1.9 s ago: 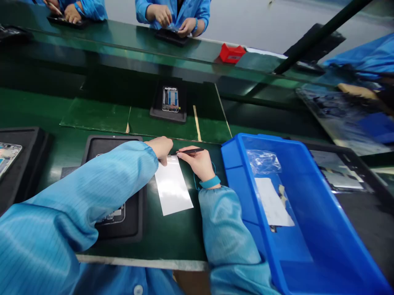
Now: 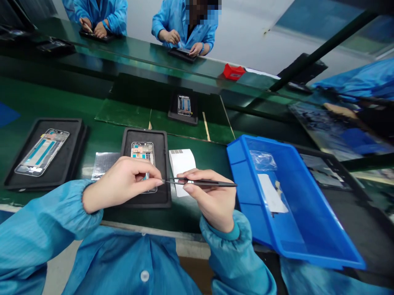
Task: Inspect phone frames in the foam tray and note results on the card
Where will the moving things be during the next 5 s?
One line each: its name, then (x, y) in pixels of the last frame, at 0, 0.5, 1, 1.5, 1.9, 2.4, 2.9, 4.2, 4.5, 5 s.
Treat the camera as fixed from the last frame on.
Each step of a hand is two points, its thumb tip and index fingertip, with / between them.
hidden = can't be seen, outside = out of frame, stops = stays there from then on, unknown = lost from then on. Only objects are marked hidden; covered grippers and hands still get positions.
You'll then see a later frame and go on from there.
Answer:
black tweezers: (202, 183) (188, 188) (185, 185) (186, 185) (186, 186) (186, 184) (184, 180) (166, 151) (164, 149) (163, 152)
left hand: (160, 180)/(159, 184) (145, 184)/(146, 185) (144, 184)/(145, 186) (144, 184)/(145, 185) (144, 182)/(146, 186) (144, 183)/(146, 186) (145, 181)/(144, 183) (131, 161)/(133, 162) (133, 159)/(135, 159) (138, 158)/(138, 162)
right hand: (182, 183)/(187, 177) (164, 189)/(170, 184) (162, 187)/(167, 181) (163, 187)/(169, 182) (164, 187)/(170, 184) (162, 187)/(168, 181) (165, 181)/(172, 176) (151, 151)/(155, 152) (149, 149)/(153, 150) (149, 154)/(153, 151)

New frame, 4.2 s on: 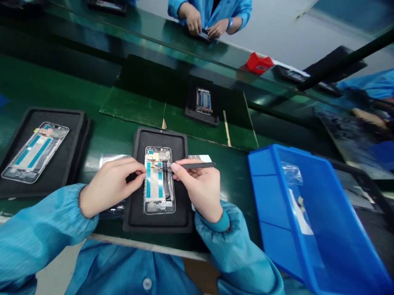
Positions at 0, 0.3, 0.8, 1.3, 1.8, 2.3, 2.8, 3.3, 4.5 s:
black tweezers: (191, 166) (188, 162) (189, 170) (193, 172) (193, 173) (186, 162) stops
left hand: (144, 173)/(146, 174) (147, 171)/(148, 170) (154, 171)/(152, 175) (153, 172)/(152, 175) (154, 172)/(154, 173) (144, 170)/(147, 166) stops
right hand: (170, 164)/(174, 164) (168, 161)/(172, 161) (170, 170)/(175, 166) (172, 173)/(176, 167) (174, 171)/(178, 169) (167, 161)/(170, 162) stops

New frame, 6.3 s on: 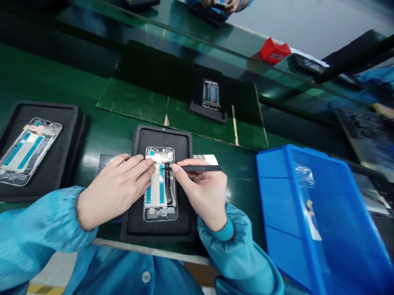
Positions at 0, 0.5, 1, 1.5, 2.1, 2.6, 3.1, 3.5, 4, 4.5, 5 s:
black tweezers: (193, 168) (193, 169) (194, 169) (217, 214) (248, 207) (238, 166) (228, 158) (228, 157) (228, 157) (228, 157) (253, 178)
black foam tray with phone frame: (161, 184) (161, 184) (161, 184) (157, 182) (18, 146) (38, 144) stops
left hand: (150, 180)/(155, 168) (147, 181)/(159, 174) (146, 186)/(156, 169) (133, 201)/(131, 176) outside (204, 164)/(203, 160) (192, 160)/(195, 156) (192, 160)/(195, 156) (191, 160)/(195, 156) (192, 161)/(195, 155) (221, 180)/(212, 167)
right hand: (173, 164)/(175, 164) (173, 166)/(175, 163) (174, 164)/(177, 162) (202, 206)/(202, 201) (232, 200)/(232, 194) (228, 165)/(227, 161) (216, 158)/(214, 154) (216, 159)/(214, 154) (215, 158)/(214, 155) (215, 157)/(214, 154) (236, 175)/(235, 170)

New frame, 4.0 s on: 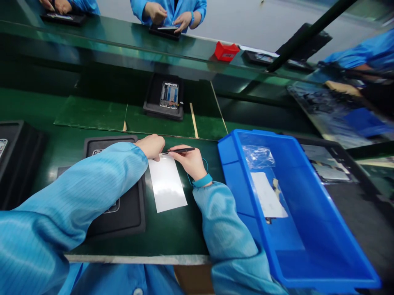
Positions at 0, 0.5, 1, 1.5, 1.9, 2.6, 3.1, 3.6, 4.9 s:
black tweezers: (180, 150) (181, 150) (187, 163) (159, 180) (145, 177) (126, 158) (125, 158) (128, 156) (124, 159)
left hand: (155, 159)/(158, 155) (155, 159)/(158, 154) (158, 170)/(157, 160) (121, 179)/(123, 181) (110, 179)/(114, 179) (90, 194)/(97, 180) (96, 204)/(98, 184) (97, 182)/(103, 166) (89, 180)/(95, 167)
right hand: (169, 153)/(169, 150) (169, 152)/(170, 150) (172, 164)/(176, 159) (140, 181)/(147, 173) (126, 177)/(133, 172) (108, 160)/(115, 159) (109, 159)/(114, 159) (114, 154)/(120, 154) (109, 161)/(114, 160)

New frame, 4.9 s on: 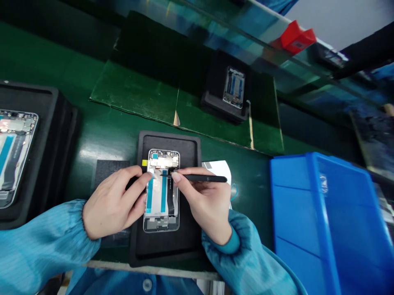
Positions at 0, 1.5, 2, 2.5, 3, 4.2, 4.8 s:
black tweezers: (197, 177) (195, 179) (201, 176) (200, 174) (223, 198) (125, 261) outside
clear plastic film sheet: (112, 201) (112, 201) (112, 201) (112, 201) (104, 201) (83, 235) (81, 267)
left hand: (142, 192)/(150, 175) (147, 193)/(157, 171) (148, 192)/(159, 172) (148, 200)/(158, 179) (108, 190)/(106, 171) (83, 277)/(93, 245) outside/(90, 277)
right hand: (173, 173)/(177, 171) (172, 174)/(175, 172) (177, 171)/(181, 170) (176, 171)/(179, 170) (199, 195)/(200, 186) (95, 273)/(102, 257) outside

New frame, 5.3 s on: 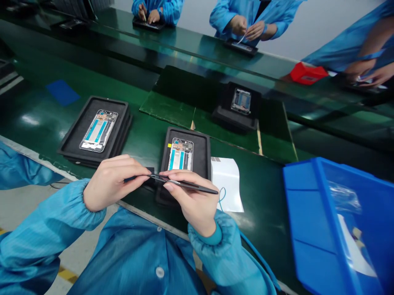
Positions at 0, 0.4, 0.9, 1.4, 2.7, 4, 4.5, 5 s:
black tweezers: (186, 184) (187, 185) (190, 178) (215, 153) (204, 138) stops
clear plastic film sheet: (142, 176) (142, 176) (144, 172) (141, 165) (148, 170) stops
left hand: (148, 175)/(151, 174) (148, 176)/(150, 173) (149, 172)/(151, 170) (148, 182)/(152, 173) (174, 152)/(180, 144) (175, 152)/(179, 144) (175, 153)/(181, 146) (176, 155)/(181, 148)
right hand: (164, 183)/(168, 178) (165, 182)/(169, 179) (169, 175)/(175, 172) (197, 147)/(199, 150) (190, 138)/(192, 142) stops

